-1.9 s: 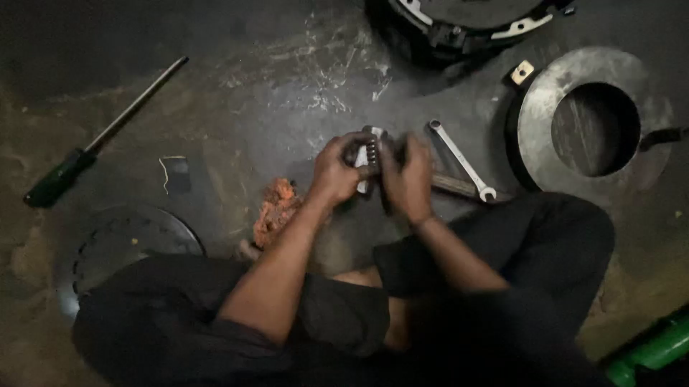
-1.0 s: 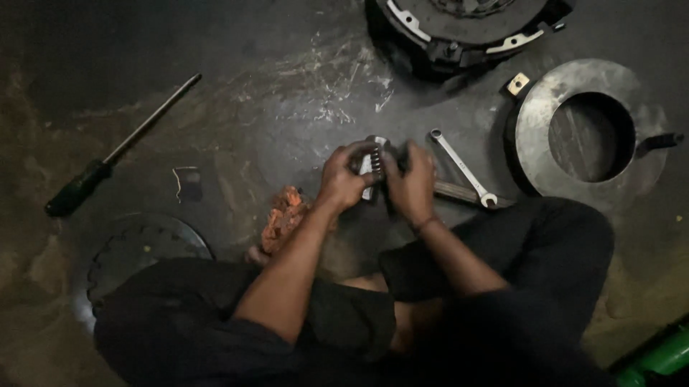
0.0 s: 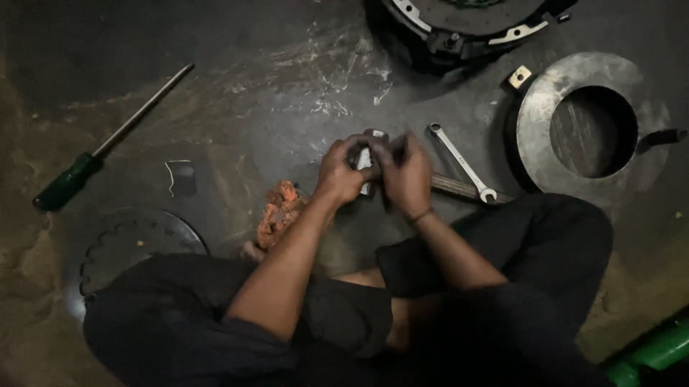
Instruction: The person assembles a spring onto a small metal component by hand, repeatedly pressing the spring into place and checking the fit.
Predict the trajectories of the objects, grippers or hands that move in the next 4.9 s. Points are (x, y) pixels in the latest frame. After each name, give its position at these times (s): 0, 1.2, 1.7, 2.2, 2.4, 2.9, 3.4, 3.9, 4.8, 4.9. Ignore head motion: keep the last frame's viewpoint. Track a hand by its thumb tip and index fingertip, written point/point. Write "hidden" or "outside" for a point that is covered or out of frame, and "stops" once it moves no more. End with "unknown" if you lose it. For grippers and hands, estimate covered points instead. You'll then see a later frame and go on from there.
dark coil spring: (375, 158) (373, 159) (375, 148) (378, 153) (375, 151) (373, 150) (379, 144) (364, 157) (363, 169) (367, 164)
dark piece of sandpaper: (396, 147) (391, 154) (398, 146) (403, 140) (399, 147) (399, 147) (454, 128) (454, 163) (438, 181) (434, 172)
left hand: (378, 173)/(369, 140) (371, 172)/(373, 136) (383, 167)/(372, 136) (387, 172)/(376, 139) (385, 167)/(377, 135) (381, 167)/(375, 133) (384, 167)/(379, 128) (365, 186)/(377, 133) (342, 163)/(357, 164) (348, 159)/(361, 166)
right hand: (377, 147)/(395, 150) (379, 156)/(391, 152) (378, 152)/(398, 154) (387, 140)/(406, 147) (381, 144)/(403, 150) (382, 141)/(403, 145) (452, 122)/(455, 121) (465, 164)/(455, 140) (427, 188)/(428, 177) (421, 178)/(423, 168)

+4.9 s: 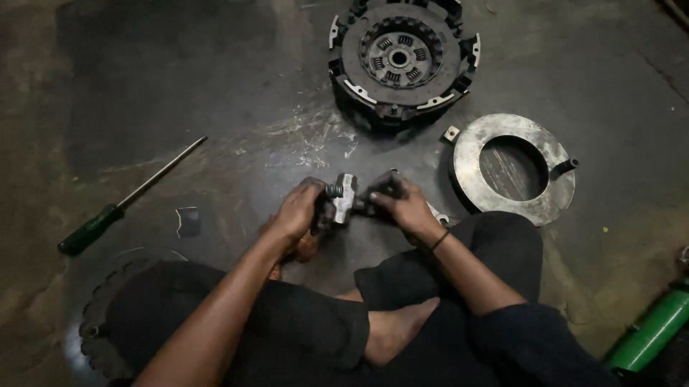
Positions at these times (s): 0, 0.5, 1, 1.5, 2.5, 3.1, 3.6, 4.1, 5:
dark coil spring: (333, 191) (333, 165) (329, 164) (334, 164) (332, 157) (335, 167) stops
dark piece of sandpaper: (381, 191) (362, 157) (353, 157) (351, 163) (350, 156) (345, 161) (345, 173) (343, 173) (345, 164)
left hand: (317, 187)/(328, 194) (322, 152)/(318, 161) (321, 147)/(319, 161) (324, 151)/(321, 160) (324, 152)/(324, 165) (327, 150)/(324, 177) stops
right hand: (372, 196)/(373, 189) (349, 162)/(350, 152) (335, 171)/(339, 149) (339, 171)/(343, 159) (339, 162)/(343, 145) (344, 174)/(353, 151) (343, 182)/(342, 161) (345, 180)/(346, 170) (341, 169)/(336, 160)

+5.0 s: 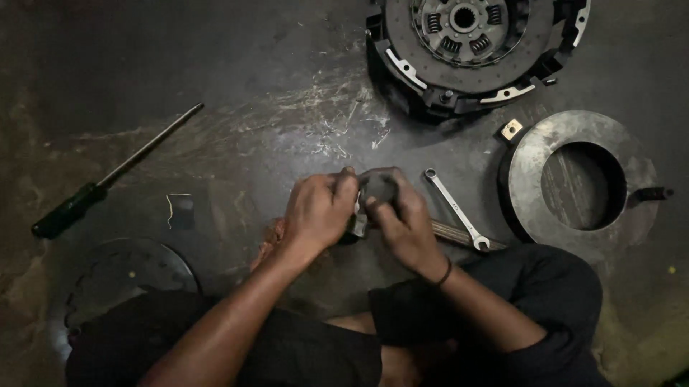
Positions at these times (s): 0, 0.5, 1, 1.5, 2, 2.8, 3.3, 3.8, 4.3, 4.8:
left hand: (351, 170)/(347, 194) (347, 167)/(341, 190) (350, 165)/(345, 193) (374, 190)/(356, 199) (353, 169)/(348, 182) (348, 170)/(354, 194) (363, 181)/(362, 201) (359, 179)/(354, 207) (360, 172)/(357, 199) (355, 183)/(354, 205)
right hand: (372, 199)/(366, 184) (387, 183)/(372, 176) (368, 190)/(360, 174) (376, 187)/(362, 184) (374, 188)/(359, 179) (365, 193)/(365, 182) (379, 175)/(374, 184) (377, 181)/(372, 188) (382, 194)/(379, 192) (372, 196)/(372, 193)

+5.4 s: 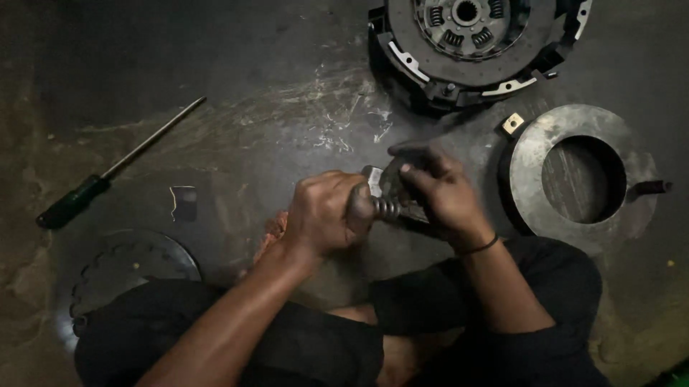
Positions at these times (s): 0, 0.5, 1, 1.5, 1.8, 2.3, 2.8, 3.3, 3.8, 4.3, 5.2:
dark coil spring: (382, 207) (376, 203) (362, 198) (367, 204) (362, 210) hidden hidden hidden hidden (377, 210) (379, 212)
dark piece of sandpaper: (401, 174) (407, 199) (388, 206) (387, 208) (378, 214) (379, 220) (383, 214) (375, 215) (374, 204) (389, 220) (393, 226)
left hand: (367, 184)/(366, 187) (357, 175)/(353, 198) (354, 170)/(351, 202) (357, 171)/(350, 199) (360, 172)/(353, 202) (369, 182)/(367, 199) (369, 180)/(362, 199) (359, 176)/(348, 204) (357, 177)/(349, 203) (367, 183)/(356, 202) (367, 180)/(353, 201)
right hand: (404, 169)/(396, 154) (414, 183)/(384, 184) (377, 216)/(375, 191) (390, 210)/(384, 193) (370, 220)/(372, 198) (381, 209)/(376, 202) (375, 218)/(380, 207) (370, 220)/(374, 210) (372, 206)/(373, 192) (378, 205)/(366, 209) (386, 225)/(359, 195)

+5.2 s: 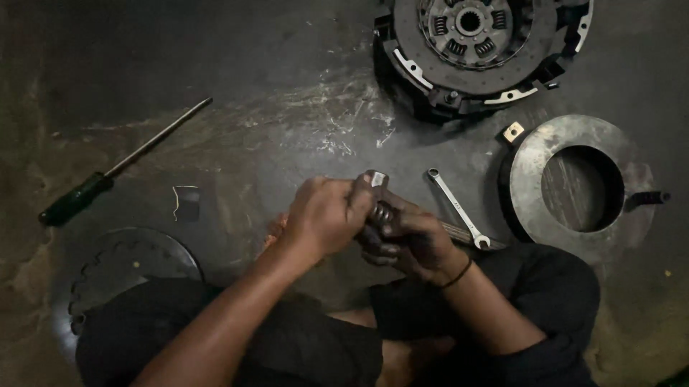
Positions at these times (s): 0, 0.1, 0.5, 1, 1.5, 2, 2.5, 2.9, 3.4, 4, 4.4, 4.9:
dark coil spring: (381, 214) (383, 212) (384, 214) (379, 183) (356, 161) (353, 181) (356, 190) (364, 204) (362, 213) (364, 217) (364, 214) (358, 214)
dark piece of sandpaper: (394, 228) (391, 205) (397, 190) (411, 165) (412, 169) (408, 189) (414, 194) (410, 198) (408, 200) (409, 199) (407, 198) (403, 199)
left hand: (370, 183)/(355, 203) (372, 182)/(358, 205) (373, 178)/(362, 206) (364, 168)/(357, 179) (343, 159)/(345, 175) (352, 189)/(342, 176) (356, 197)/(344, 186) (370, 209)/(353, 204) (376, 220)/(361, 206) (382, 230)/(364, 211) (381, 232)/(355, 212) (379, 237)/(359, 215)
right hand: (388, 227)/(361, 197) (394, 228)/(364, 189) (411, 186)/(394, 178) (414, 169)/(401, 160) (448, 148)/(392, 158) (409, 191)/(405, 177) (407, 200)/(405, 189) (406, 202)/(401, 192) (405, 205)/(401, 196) (407, 203)/(404, 193) (406, 205)/(402, 195) (402, 206)/(402, 195)

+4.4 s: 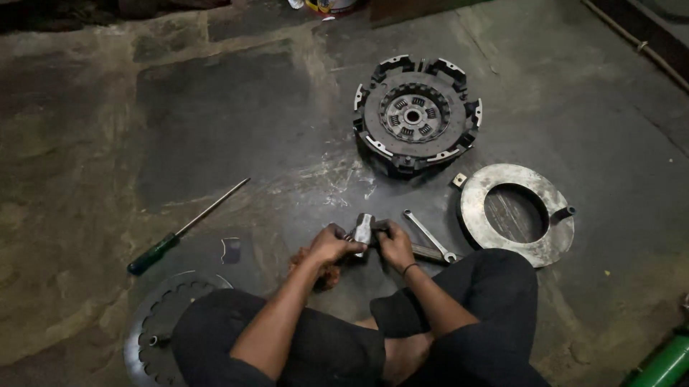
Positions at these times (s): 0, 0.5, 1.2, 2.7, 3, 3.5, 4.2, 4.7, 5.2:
dark piece of sandpaper: (380, 227) (377, 229) (468, 162) (370, 218) (373, 216) (386, 211) (366, 221) (368, 216) (374, 211)
left hand: (362, 247)/(343, 239) (360, 250)/(346, 240) (357, 246)/(336, 233) (358, 243)/(352, 218) stops
right hand: (379, 231)/(376, 225) (377, 233)/(376, 226) (454, 164)/(469, 148) (370, 223)/(368, 215) (371, 222)/(370, 215) (386, 207)/(388, 196) (364, 227)/(362, 210) (363, 223)/(365, 212) (376, 204)/(375, 207)

